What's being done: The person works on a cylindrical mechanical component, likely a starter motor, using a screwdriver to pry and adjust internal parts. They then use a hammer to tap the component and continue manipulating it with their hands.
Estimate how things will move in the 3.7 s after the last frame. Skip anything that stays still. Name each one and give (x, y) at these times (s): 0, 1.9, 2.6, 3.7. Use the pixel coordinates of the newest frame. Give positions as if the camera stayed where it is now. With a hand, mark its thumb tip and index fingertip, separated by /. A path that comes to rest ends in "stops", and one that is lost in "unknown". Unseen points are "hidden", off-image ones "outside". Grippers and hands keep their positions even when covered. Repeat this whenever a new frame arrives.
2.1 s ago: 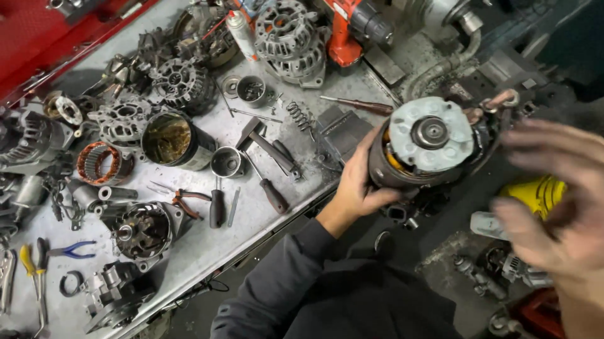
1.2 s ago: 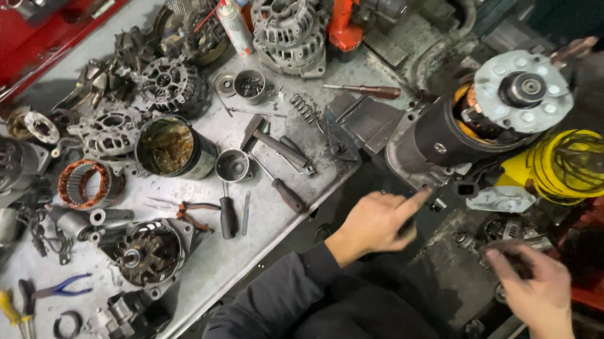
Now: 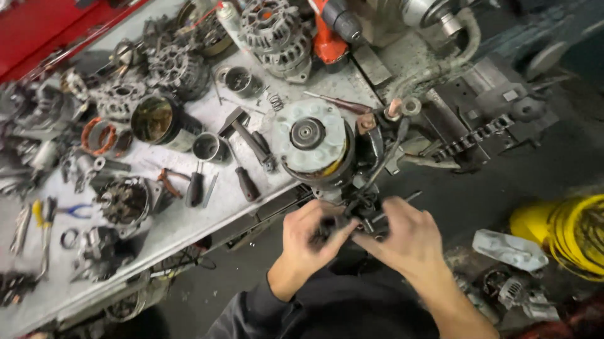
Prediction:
left hand: (354, 224)/(340, 214) (249, 193)/(248, 192) (143, 140)/(138, 136) (217, 157)/(198, 130)
right hand: (356, 231)/(381, 202) (336, 224)/(317, 208) (121, 315)/(95, 322) (277, 246)/(281, 239)

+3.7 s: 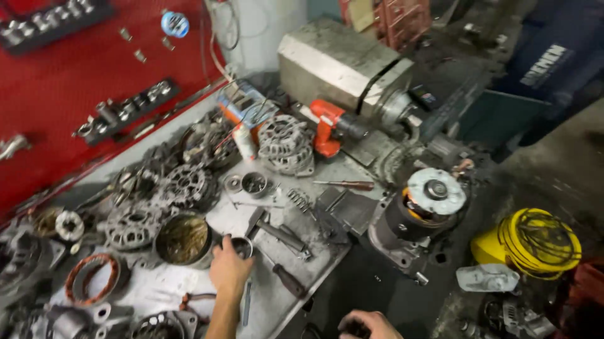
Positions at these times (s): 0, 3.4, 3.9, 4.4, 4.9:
cylindrical starter motor: (422, 209) (422, 209) (404, 210) (404, 204) (400, 205)
cup-shaped metal end cap: (240, 249) (454, 185) (443, 178) (444, 182) (435, 180)
left hand: (254, 260)/(228, 239) (389, 158)/(395, 146) (431, 195)/(425, 156) (434, 185)/(420, 162) (422, 175)/(418, 163)
right hand: (345, 336)/(344, 327) (478, 204)/(475, 148) (462, 220)/(451, 148) (448, 226)/(444, 152) (440, 226)/(435, 156)

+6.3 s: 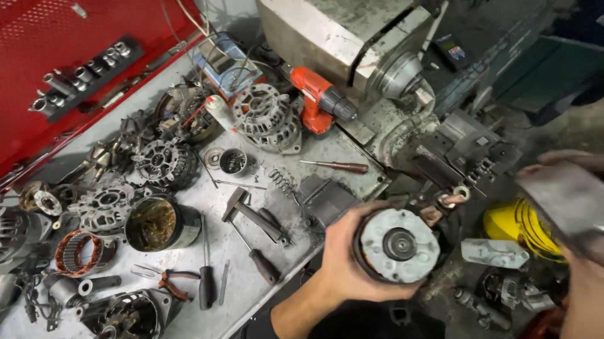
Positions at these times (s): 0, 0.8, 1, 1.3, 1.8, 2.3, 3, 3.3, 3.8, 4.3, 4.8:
cylindrical starter motor: (396, 245) (390, 245) (398, 250) (403, 248) (404, 237) (399, 236) (401, 229) (401, 234) stops
cup-shaped metal end cap: (569, 207) (424, 113) (378, 116) (358, 141) (348, 148) (343, 151) stops
left hand: (416, 285)/(385, 204) (423, 271)/(374, 203) (428, 277)/(378, 204) (435, 278)/(381, 201) (434, 278)/(382, 200) (399, 290)/(389, 202) (416, 279)/(393, 207) (411, 278)/(387, 204) (415, 276)/(391, 209) (414, 298)/(387, 205) (411, 286)/(388, 211)
right hand: (496, 218)/(514, 130) (415, 132)/(426, 90) (374, 130)/(377, 97) (356, 159)/(351, 131) (362, 157)/(359, 128) (408, 281)/(405, 190) (421, 272)/(407, 191) (408, 275)/(398, 200) (417, 273)/(402, 194) (413, 276)/(399, 189) (422, 271)/(403, 193)

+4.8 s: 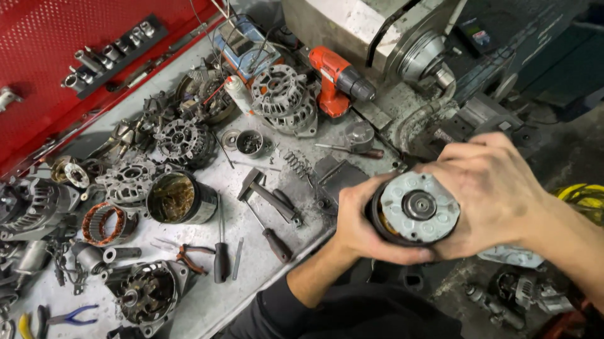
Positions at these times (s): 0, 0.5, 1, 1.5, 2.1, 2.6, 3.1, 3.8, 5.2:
cylindrical starter motor: (414, 209) (414, 210) (417, 205) (414, 208) (418, 214) (422, 214) (431, 211) (436, 223) (451, 215)
left hand: (424, 254)/(404, 184) (410, 254)/(404, 168) (422, 249)/(404, 167) (423, 264)/(404, 161) (425, 260)/(409, 180) (435, 248)/(413, 178) (427, 250)/(416, 179) (443, 265)/(437, 189) (455, 280)/(429, 175)
right hand: (435, 244)/(420, 169) (430, 249)/(411, 174) (438, 235)/(402, 165) (435, 258)/(419, 164) (413, 254)/(441, 175) (494, 216)/(513, 167) (466, 241)/(445, 181) (486, 234)/(449, 205) (493, 230)/(434, 167)

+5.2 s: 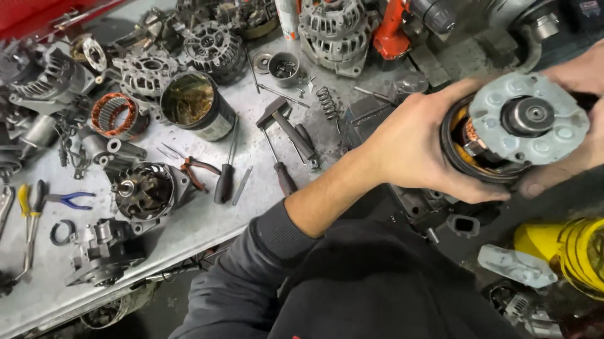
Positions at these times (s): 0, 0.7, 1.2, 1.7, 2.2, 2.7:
cylindrical starter motor: (510, 130) (521, 113) (539, 95) (548, 101) (550, 123) (550, 123)
left hand: (491, 196)/(502, 78) (446, 180)/(457, 95) (542, 162)/(535, 41) (517, 172)/(515, 53) (531, 155)/(543, 14) (582, 166)/(598, 116)

